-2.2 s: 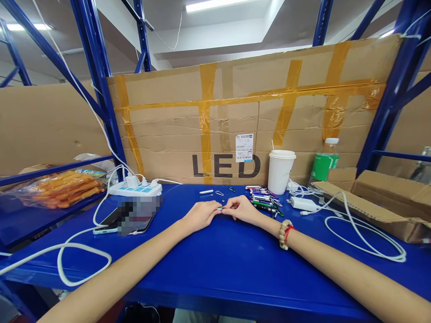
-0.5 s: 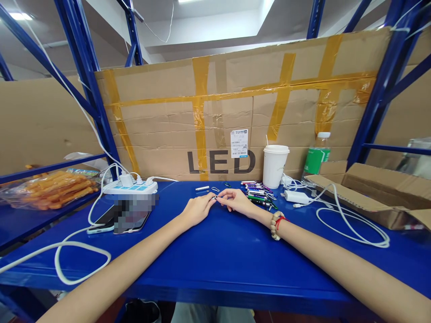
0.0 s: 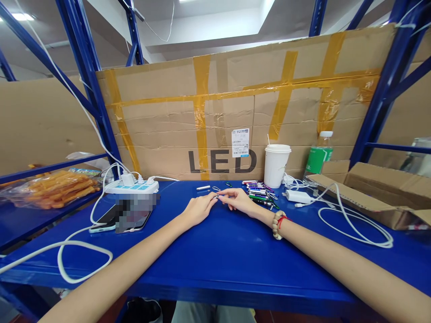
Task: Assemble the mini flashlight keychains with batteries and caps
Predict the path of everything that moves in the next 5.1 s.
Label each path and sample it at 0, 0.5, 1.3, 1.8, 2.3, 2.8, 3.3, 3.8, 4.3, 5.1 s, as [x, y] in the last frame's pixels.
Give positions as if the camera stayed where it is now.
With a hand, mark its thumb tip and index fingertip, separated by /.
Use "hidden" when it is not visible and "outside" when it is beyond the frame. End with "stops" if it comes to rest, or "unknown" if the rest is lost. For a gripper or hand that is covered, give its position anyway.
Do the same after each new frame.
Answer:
right hand: [218, 198]/[215, 195] [218, 200]/[215, 198] [219, 200]/[215, 198] [218, 200]/[215, 199] [218, 200]/[215, 200] [219, 200]/[216, 199] [218, 200]/[216, 200] [218, 200]/[218, 203] [218, 198]/[223, 207] [218, 197]/[224, 208]

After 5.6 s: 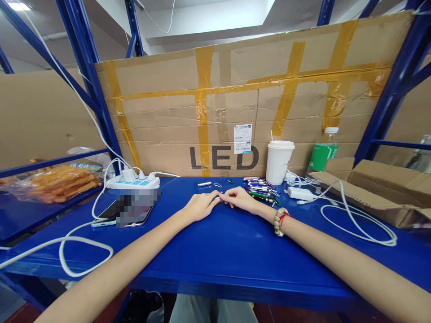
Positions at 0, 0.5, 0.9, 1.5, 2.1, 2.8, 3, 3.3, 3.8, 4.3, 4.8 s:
right hand: [219, 195]/[225, 205] [218, 195]/[225, 205] [218, 195]/[225, 205] [218, 195]/[224, 205] [218, 195]/[223, 206] [218, 196]/[221, 201] [219, 196]/[219, 194] [219, 197]/[220, 198] [219, 197]/[220, 198] stops

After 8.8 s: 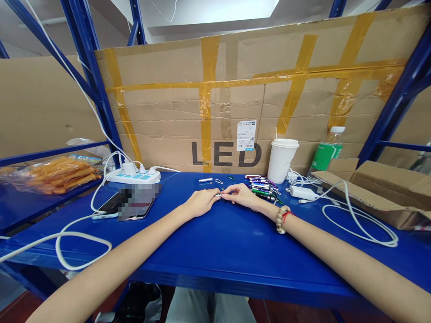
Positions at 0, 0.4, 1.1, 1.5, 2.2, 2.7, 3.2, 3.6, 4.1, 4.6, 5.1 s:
green mini flashlight body: [218, 195] [219, 193] [220, 197] [218, 196] [219, 190] [219, 191] [214, 185] [219, 189] [218, 193] [218, 191] [218, 188]
left hand: [220, 196]/[220, 197] [220, 195]/[221, 197] [221, 199]/[223, 200] [220, 197]/[222, 198] [220, 192]/[221, 194] [220, 192]/[224, 188] [214, 186]/[217, 183] [219, 191]/[223, 190] [220, 196]/[220, 195] [220, 194]/[223, 190] [218, 190]/[223, 187]
right hand: [221, 196]/[221, 197] [221, 196]/[220, 195] [222, 200]/[225, 200] [219, 199]/[225, 200] [221, 192]/[225, 198] [221, 191]/[226, 197] [224, 185]/[221, 182] [221, 193]/[221, 193] [221, 196]/[224, 198] [221, 190]/[225, 197] [221, 190]/[220, 188]

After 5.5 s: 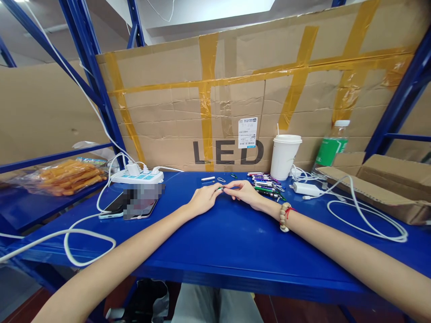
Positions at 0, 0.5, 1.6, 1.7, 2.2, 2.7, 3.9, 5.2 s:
left hand: [222, 189]/[225, 189] [222, 193]/[223, 194] [221, 193]/[223, 192] [222, 193]/[223, 192] [222, 192]/[227, 187] [221, 189]/[225, 186] [217, 188]/[215, 182] [218, 189]/[217, 185]
right hand: [223, 190]/[223, 190] [223, 194]/[226, 196] [223, 192]/[227, 196] [223, 192]/[227, 196] [223, 190]/[226, 195] [225, 182]/[227, 193] [224, 194]/[219, 186] [226, 189]/[229, 177]

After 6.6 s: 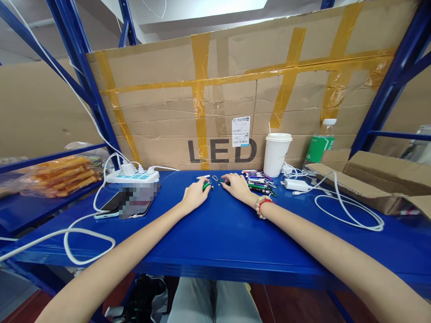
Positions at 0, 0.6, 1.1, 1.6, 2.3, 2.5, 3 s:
small green flashlight cap: hidden [220, 179] [212, 180] [210, 181] hidden hidden hidden
right hand: [223, 183]/[222, 179] [220, 180]/[220, 182] [212, 183]/[211, 184] [214, 182]/[208, 181] [211, 191]/[207, 187] [212, 192]/[211, 191] [212, 188]/[211, 188]

